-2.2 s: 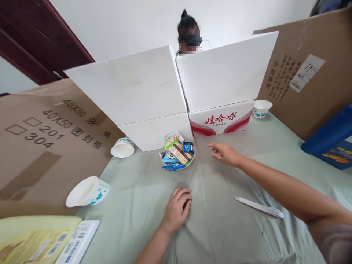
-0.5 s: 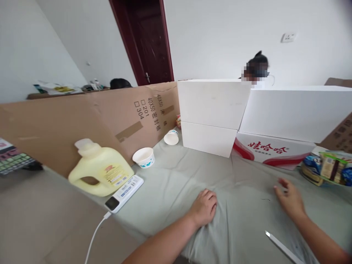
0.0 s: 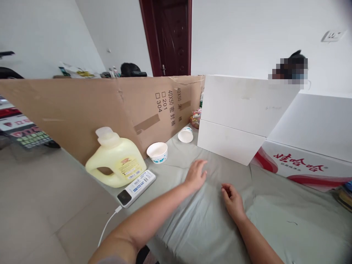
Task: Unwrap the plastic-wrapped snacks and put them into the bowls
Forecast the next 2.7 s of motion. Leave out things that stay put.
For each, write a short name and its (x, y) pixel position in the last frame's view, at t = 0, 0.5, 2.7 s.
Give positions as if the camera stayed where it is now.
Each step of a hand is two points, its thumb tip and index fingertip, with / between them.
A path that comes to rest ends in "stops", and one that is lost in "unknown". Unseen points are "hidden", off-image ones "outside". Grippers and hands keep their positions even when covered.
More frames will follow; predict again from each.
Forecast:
white paper bowl with teal pattern: (186, 135) (186, 133) (212, 192)
left hand: (205, 172)/(208, 163) (191, 126)/(189, 126) unknown
right hand: (222, 187)/(222, 185) (223, 188)/(220, 189) (225, 193)/(220, 185)

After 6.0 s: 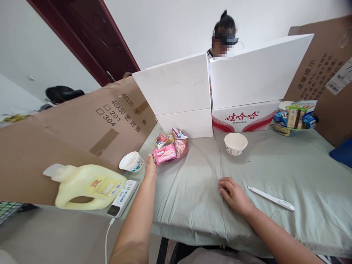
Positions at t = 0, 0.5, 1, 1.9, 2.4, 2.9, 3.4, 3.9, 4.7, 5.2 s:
white paper bowl with teal pattern: (235, 144) (235, 144) (235, 144) (235, 144) (235, 144) (235, 144) (255, 142) stops
pink translucent plastic bowl: (171, 152) (170, 151) (153, 151) (160, 153) (146, 125) (193, 138) (223, 146) stops
bunch of plastic-wrapped snacks: (169, 141) (170, 140) (158, 140) (164, 153) stops
red and white snack packet: (179, 133) (179, 135) (187, 140) (187, 140) (187, 140) (187, 140) (187, 140) (190, 142) (226, 187) (224, 188)
pink snack packet: (165, 154) (163, 154) (149, 149) (178, 170) stops
white utility knife: (271, 198) (271, 198) (271, 198) (271, 198) (271, 198) (271, 198) (271, 198) (271, 198) (265, 194) (241, 189)
left hand: (153, 153)/(156, 154) (162, 150)/(164, 153) (149, 136)/(144, 139) (173, 152)/(164, 143) (157, 132)/(140, 122) unknown
right hand: (222, 188)/(218, 186) (221, 189)/(218, 189) (222, 189)/(219, 190) (222, 189)/(219, 190) (223, 190)/(219, 189) (238, 158)/(236, 147) (254, 152)/(255, 146) (245, 186)/(242, 179) (271, 198)/(265, 193) (252, 196)/(242, 191)

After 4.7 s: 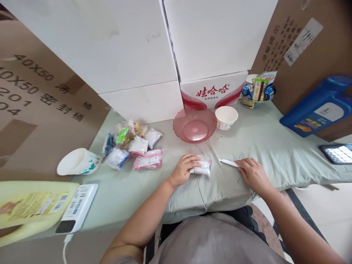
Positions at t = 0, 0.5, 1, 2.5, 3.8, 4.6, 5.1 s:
red and white snack packet: (201, 166) (199, 169) (195, 168) (210, 162) (203, 162) (201, 127) (201, 127)
white utility knife: (235, 165) (215, 166) (242, 169) stops
clear plastic wrap: (201, 166) (200, 169) (191, 168) (205, 166) (200, 168) (200, 175) (197, 184)
left hand: (191, 166)/(202, 166) (194, 168)/(196, 163) (180, 156)/(179, 155) (192, 171)/(199, 171) (193, 167)/(190, 152) (186, 168)/(187, 156) (194, 170)/(195, 159)
right hand: (239, 166)/(235, 162) (225, 169)/(216, 166) (198, 177)/(198, 158) (217, 169)/(215, 166) (202, 170)/(200, 151) (203, 145)/(199, 138) (199, 178)/(200, 161)

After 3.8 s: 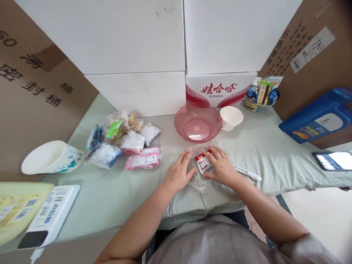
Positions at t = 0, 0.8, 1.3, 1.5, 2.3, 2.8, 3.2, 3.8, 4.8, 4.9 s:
red and white snack packet: (203, 163) (204, 127) stops
clear plastic wrap: (202, 170) (203, 178) (198, 186) (199, 185) (195, 171) (192, 166) (203, 169) (197, 171) stops
left hand: (195, 168)/(192, 152) (187, 169)/(188, 156) (195, 172)/(196, 159) (188, 175)/(189, 164) (165, 171)/(166, 175) (174, 165)/(173, 163) unknown
right hand: (204, 171)/(203, 152) (208, 146)/(205, 139) (201, 181)/(202, 162) (213, 179)/(214, 159) (224, 166)/(222, 163) (214, 155)/(214, 151) (221, 157)/(220, 149) (226, 187)/(222, 179) (207, 190)/(204, 169) (210, 191)/(206, 170)

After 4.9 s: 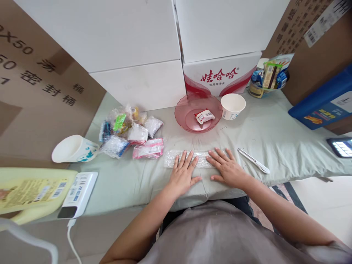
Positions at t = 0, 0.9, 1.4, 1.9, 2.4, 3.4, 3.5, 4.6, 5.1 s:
clear plastic wrap: (196, 159) (217, 166) (209, 160) (206, 161) (202, 163) (210, 158) (209, 159) hidden hidden
left hand: (200, 176)/(198, 156) (220, 192)/(221, 168) (216, 186)/(220, 169) (200, 165)/(202, 159) (200, 155)/(206, 156) (207, 159)/(209, 154) (207, 160)/(209, 153) (205, 157)/(207, 150) (164, 151)/(160, 144)
right hand: (210, 177)/(206, 158) (225, 169)/(221, 163) (209, 152)/(207, 143) (208, 151)/(208, 144) (204, 178)/(201, 167) (215, 157)/(211, 153) (213, 162)/(210, 157) (242, 134)/(239, 133) (248, 159)/(244, 154)

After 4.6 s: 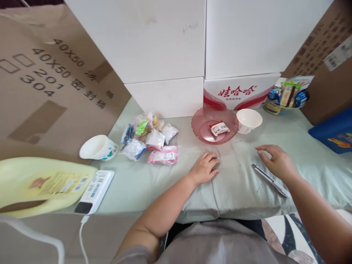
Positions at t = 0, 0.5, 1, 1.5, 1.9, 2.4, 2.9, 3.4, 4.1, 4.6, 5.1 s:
pink snack packet: (163, 155) (164, 154) (197, 165) (198, 166) (216, 171) (221, 172) (217, 170) (220, 172) (216, 176) (199, 156) (212, 132)
white utility knife: (270, 180) (264, 176) (247, 175) (207, 174) (263, 173) (269, 179) stops
clear plastic wrap: (163, 155) (164, 154) (197, 165) (198, 166) (211, 171) (206, 169) (211, 171) (213, 186) (206, 185) stops
left hand: (218, 170)/(220, 163) (178, 159)/(175, 152) (197, 168)/(199, 166) (189, 167)/(189, 161) (200, 169)/(199, 169) (176, 173)/(175, 170) (207, 181)/(212, 179) (220, 187)/(226, 183) (207, 186)/(217, 171) (201, 166)/(201, 145) (216, 137)/(213, 123)
right hand: (259, 151)/(255, 150) (264, 178)/(259, 172) (247, 177)/(241, 171) (213, 177)/(207, 172) (260, 173)/(255, 170) (233, 183)/(229, 179) (219, 194)/(217, 180) (230, 168)/(224, 165) (227, 164)/(220, 160) stops

